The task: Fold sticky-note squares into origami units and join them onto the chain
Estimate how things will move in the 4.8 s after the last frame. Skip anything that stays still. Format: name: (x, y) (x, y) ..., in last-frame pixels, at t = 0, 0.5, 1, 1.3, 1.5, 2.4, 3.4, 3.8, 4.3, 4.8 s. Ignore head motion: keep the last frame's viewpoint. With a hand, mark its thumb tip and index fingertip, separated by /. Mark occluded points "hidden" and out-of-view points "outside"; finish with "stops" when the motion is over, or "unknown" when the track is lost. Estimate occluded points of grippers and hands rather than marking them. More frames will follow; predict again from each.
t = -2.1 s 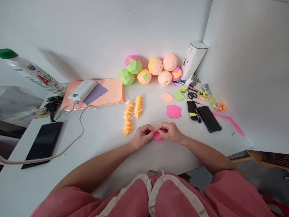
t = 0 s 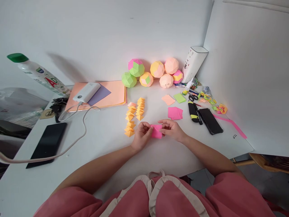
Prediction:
left hand: (153, 127)/(150, 128) (155, 132)/(157, 125) (157, 133)/(158, 124) (156, 133)/(158, 124) (156, 133)/(159, 125) (157, 133)/(161, 129) (157, 132)/(160, 133) (158, 134)/(160, 134) (158, 132)/(159, 134) (157, 131)/(156, 135)
right hand: (160, 131)/(158, 123) (159, 131)/(159, 132) (160, 127)/(163, 130) (159, 131)/(159, 132) (159, 131)/(159, 132) (160, 130)/(160, 128) (162, 127)/(163, 129) (161, 130)/(161, 127) (160, 132)/(158, 132) (160, 131)/(158, 132)

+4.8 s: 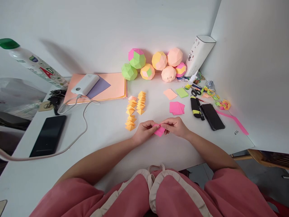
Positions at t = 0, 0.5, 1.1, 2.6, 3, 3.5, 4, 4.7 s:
pink sticky-note origami piece: (159, 130) (160, 131) (161, 129) (161, 128) (160, 124) (160, 125) (159, 125) (160, 127)
left hand: (159, 126)/(158, 130) (159, 126)/(157, 128) (157, 125)/(157, 126) (156, 125)/(155, 127) (155, 121)/(154, 124) (156, 124)/(156, 122) (158, 127)/(159, 120) (160, 129)/(162, 122)
right hand: (162, 126)/(160, 127) (161, 128)/(160, 129) (163, 125)/(163, 127) (164, 124)/(165, 126) (162, 123)/(166, 125) (161, 126)/(163, 128) stops

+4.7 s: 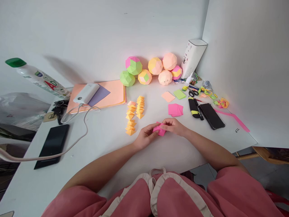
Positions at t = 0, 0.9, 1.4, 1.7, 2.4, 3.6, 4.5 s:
left hand: (159, 132)/(161, 125) (155, 127)/(154, 123) (157, 131)/(157, 122) (156, 130)/(157, 121) (159, 130)/(161, 125) (159, 131)/(160, 133) (159, 131)/(157, 136)

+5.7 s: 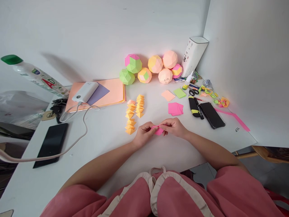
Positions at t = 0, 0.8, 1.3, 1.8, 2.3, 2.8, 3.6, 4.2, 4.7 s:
left hand: (158, 127)/(156, 132) (158, 129)/(158, 134) (157, 129)/(155, 131) (158, 129)/(156, 131) (155, 127)/(153, 130) (157, 127)/(155, 130) (156, 127)/(158, 128) (159, 130)/(155, 127) (158, 131)/(161, 124)
right hand: (161, 127)/(159, 129) (161, 128)/(161, 130) (160, 128)/(160, 131) (160, 129)/(160, 130) (165, 124)/(167, 125) (160, 128)/(161, 131) (160, 127)/(161, 127) (160, 128)/(164, 129) (160, 130)/(163, 131)

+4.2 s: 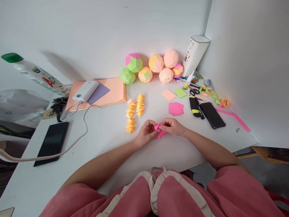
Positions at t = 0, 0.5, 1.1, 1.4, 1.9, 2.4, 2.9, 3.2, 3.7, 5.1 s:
left hand: (159, 130)/(156, 127) (158, 130)/(162, 123) (159, 129)/(162, 126) (159, 129)/(162, 127) (159, 129)/(162, 128) (159, 130)/(162, 130) (160, 129)/(158, 134) (159, 128)/(158, 128) (159, 127)/(157, 127) (157, 126)/(155, 129)
right hand: (160, 128)/(165, 128) (161, 130)/(164, 131) (161, 128)/(164, 126) (161, 127)/(161, 126) (161, 128)/(162, 126) (161, 128)/(162, 128) (161, 126)/(159, 125) (162, 125)/(160, 126) (161, 127)/(159, 128) (161, 128)/(161, 129)

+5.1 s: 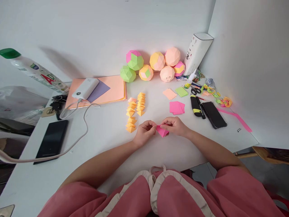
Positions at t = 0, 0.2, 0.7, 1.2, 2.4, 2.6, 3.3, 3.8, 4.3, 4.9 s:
pink sticky-note origami piece: (162, 131) (162, 132) (162, 131) (162, 129) (161, 123) (158, 122) (160, 124) stops
left hand: (157, 126)/(156, 128) (159, 128)/(158, 129) (158, 126)/(156, 129) (158, 127)/(155, 128) (157, 120)/(155, 124) (156, 118)/(154, 122) (159, 125)/(159, 119) (160, 126)/(161, 120) (161, 126)/(161, 121) (162, 128)/(162, 123)
right hand: (162, 127)/(161, 128) (161, 128)/(161, 129) (162, 126)/(162, 128) (166, 126)/(167, 127) (164, 119)/(160, 119) (163, 120)/(160, 120) (163, 123)/(160, 120) (165, 125)/(162, 122) (164, 125)/(161, 123) (163, 126)/(160, 124)

